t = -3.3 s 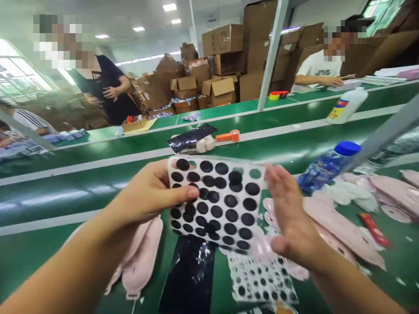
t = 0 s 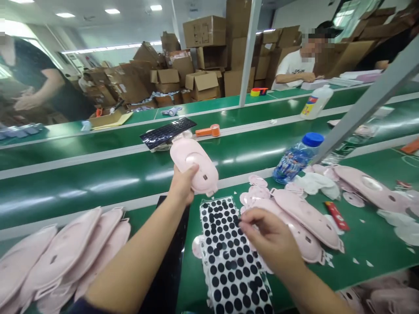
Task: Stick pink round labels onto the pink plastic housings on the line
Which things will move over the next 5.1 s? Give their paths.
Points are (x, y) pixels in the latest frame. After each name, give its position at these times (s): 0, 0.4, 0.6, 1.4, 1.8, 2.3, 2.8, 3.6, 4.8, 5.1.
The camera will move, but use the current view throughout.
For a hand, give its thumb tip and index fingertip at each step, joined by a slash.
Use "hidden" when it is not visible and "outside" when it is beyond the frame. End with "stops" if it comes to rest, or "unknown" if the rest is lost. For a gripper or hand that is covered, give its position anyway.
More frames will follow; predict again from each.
pink oval plastic housing: (194, 166) (181, 210) (180, 210) (168, 248) (184, 236) (184, 231) (185, 238) (184, 238) (185, 243) (187, 243)
black dot sticker: (238, 222) (196, 237) (196, 239) (175, 288) (188, 264) (187, 251) (191, 267) (192, 270) (190, 278) (190, 280)
round pink patterned label: hidden hidden hidden hidden hidden (255, 180) (182, 244) (178, 246) (187, 249) (188, 251)
round pink patterned label: hidden hidden hidden hidden hidden hidden (245, 304) (228, 286) stops
left hand: (197, 163)/(187, 154) (195, 211)/(177, 189) (195, 213)/(174, 190) (172, 245)/(166, 215) (188, 231)/(180, 212) (185, 225)/(179, 211) (190, 248)/(189, 216) (200, 242)/(194, 221) (195, 241)/(195, 221) (196, 242)/(192, 219)
right hand: (238, 227)/(236, 228) (220, 233)/(230, 232) (222, 232)/(233, 234) (216, 249)/(215, 219) (260, 181)/(252, 174) (259, 181)/(258, 177) (216, 230)/(210, 226) (210, 242)/(199, 235) (210, 242)/(216, 199) (210, 246)/(219, 200)

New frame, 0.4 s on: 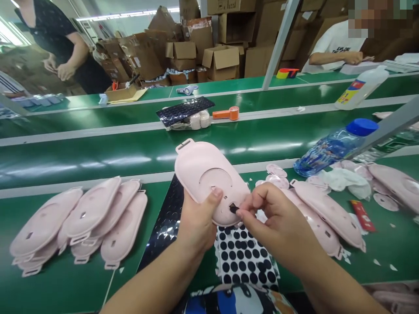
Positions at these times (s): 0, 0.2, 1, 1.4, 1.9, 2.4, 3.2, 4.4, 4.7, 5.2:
pink oval plastic housing: (209, 181) (208, 182) (190, 218) (205, 210) (204, 205) (208, 211) (209, 210) (212, 214) (215, 214) (210, 188)
black dot sticker: (234, 208) (233, 210) (200, 254) (211, 235) (209, 223) (217, 238) (219, 241) (217, 247) (218, 249) (204, 208)
round pink patterned label: hidden hidden hidden hidden (276, 167) (216, 213) (209, 216) (215, 220) (216, 222) (210, 188)
round pink patterned label: hidden hidden hidden hidden hidden (258, 279) (239, 261) stops
left hand: (220, 186)/(198, 164) (220, 188)/(195, 165) (193, 216)/(184, 189) (207, 206)/(196, 188) (204, 200)/(195, 187) (209, 222)/(205, 193) (218, 218)/(212, 198) (215, 216)/(213, 199) (214, 217)/(209, 196) (205, 186)/(196, 163)
right hand: (244, 211)/(255, 212) (246, 210)/(260, 214) (234, 227)/(232, 199) (280, 169)/(271, 162) (279, 170)/(277, 166) (238, 208)/(231, 204) (228, 220)/(219, 211) (227, 219)/(237, 180) (228, 223)/(241, 181) (231, 216)/(251, 178)

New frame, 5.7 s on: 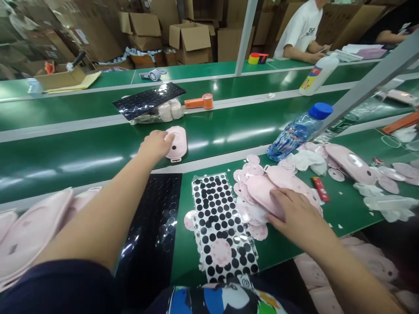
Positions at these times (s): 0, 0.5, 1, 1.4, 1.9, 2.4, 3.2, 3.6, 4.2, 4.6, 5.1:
pink oval plastic housing: (183, 173) (186, 151) stops
pink oval plastic housing: (267, 195) (215, 199) (161, 210) (163, 219) (159, 226) (169, 229) (151, 228) (149, 227) (163, 228) (204, 190) (174, 221)
black dot sticker: (181, 185) (187, 153) stops
black dot sticker: hidden hidden hidden hidden hidden (199, 224) (195, 232) (196, 232) (195, 255) (222, 214) (191, 244)
round pink patterned label: (183, 172) (186, 149) stops
right hand: (271, 208)/(271, 192) (232, 227)/(222, 202) (234, 223)/(226, 221) (212, 203)/(209, 205) (214, 203)/(211, 208) (207, 223)/(195, 221) (203, 231)/(196, 232) (202, 232)/(199, 231) (192, 248)/(191, 216) (218, 210)/(217, 190) (203, 247)/(201, 218)

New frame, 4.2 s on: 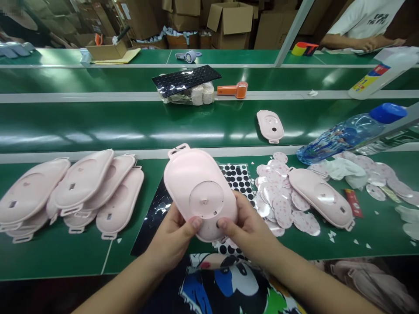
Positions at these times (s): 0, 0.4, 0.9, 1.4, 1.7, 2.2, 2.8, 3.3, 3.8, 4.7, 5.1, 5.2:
pink oval plastic housing: (200, 193) (235, 169) (209, 189) (195, 192) (195, 186) (202, 189) (200, 196) (208, 199) (222, 220) (215, 210) (216, 207) (214, 205)
black dot sticker: (219, 225) (247, 196) (217, 216) (199, 208) (200, 203) (206, 204) (206, 217) (212, 221) (228, 252) (220, 243) (220, 240) (218, 236)
round pink patterned label: hidden (182, 202) hidden hidden hidden hidden hidden hidden (193, 203) stops
round pink patterned label: hidden hidden hidden hidden hidden hidden (275, 163) (291, 162) (223, 228) (218, 212) (218, 213) (217, 207)
left hand: (198, 216)/(194, 187) (183, 203)/(185, 190) (204, 197)/(201, 175) (194, 193)/(189, 175) (195, 195)/(188, 174) (201, 199)/(193, 177) (205, 208)/(196, 181) (206, 211)/(195, 182) (223, 221)/(222, 196) (214, 208)/(213, 191) (214, 206)/(210, 188) (209, 202)/(204, 182)
right hand: (219, 218)/(217, 192) (248, 191)/(245, 174) (227, 220)/(224, 197) (229, 170)/(224, 171) (236, 167)/(230, 167) (283, 171)/(275, 165) (282, 172)/(279, 169) (296, 161)/(295, 164) (230, 215)/(223, 216) (225, 200)/(231, 170) (226, 208)/(221, 214) (237, 203)/(234, 210)

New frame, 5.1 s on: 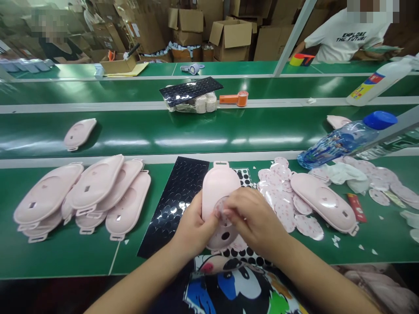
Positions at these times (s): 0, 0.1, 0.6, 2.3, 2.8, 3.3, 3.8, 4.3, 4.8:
pink oval plastic housing: (221, 205) (220, 203) (222, 191) (209, 134) stops
pink oval plastic housing: (97, 182) (97, 182) (97, 182) (103, 147) (205, 197) (208, 192) (203, 187) (202, 187) (202, 191)
black dot sticker: (225, 235) (224, 231) (229, 219) (212, 137) stops
black dot sticker: hidden hidden hidden hidden hidden (216, 196) (218, 208) (218, 209) (212, 220)
round pink patterned label: (224, 209) (222, 205) (225, 196) (210, 131) stops
left hand: (219, 207)/(215, 190) (214, 203)/(209, 185) (217, 200)/(209, 179) (121, 162)/(96, 151) (198, 190)/(195, 186) (202, 197)/(196, 178) (201, 194)/(188, 173) (202, 197)/(185, 175) (198, 203)/(186, 177)
right hand: (230, 208)/(226, 213) (241, 203)/(238, 210) (230, 201)/(233, 170) (236, 185)/(230, 182) (231, 181)/(228, 183) (222, 195)/(221, 194) (225, 208)/(219, 210) (229, 211)/(221, 212) (213, 218)/(215, 185)

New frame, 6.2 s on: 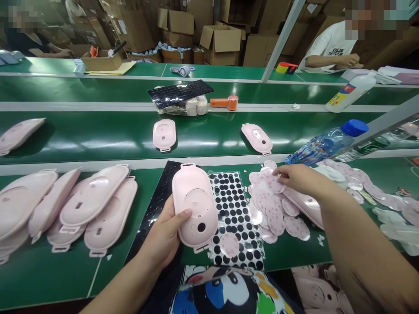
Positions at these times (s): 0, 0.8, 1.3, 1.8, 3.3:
pink oval plastic housing: (194, 207) (207, 207) (209, 207) (209, 204) (210, 215)
black dot sticker: (201, 228) (214, 240) (211, 240) (217, 239) (220, 250)
round pink patterned label: (276, 182) (209, 211) (207, 212) (213, 210) (213, 221)
left hand: (191, 206)/(183, 187) (204, 211)/(197, 191) (202, 207)/(198, 190) (201, 207)/(194, 184) (202, 218)/(196, 190)
right hand: (285, 178)/(279, 177) (220, 211)/(226, 216) (216, 222)/(210, 224) unknown

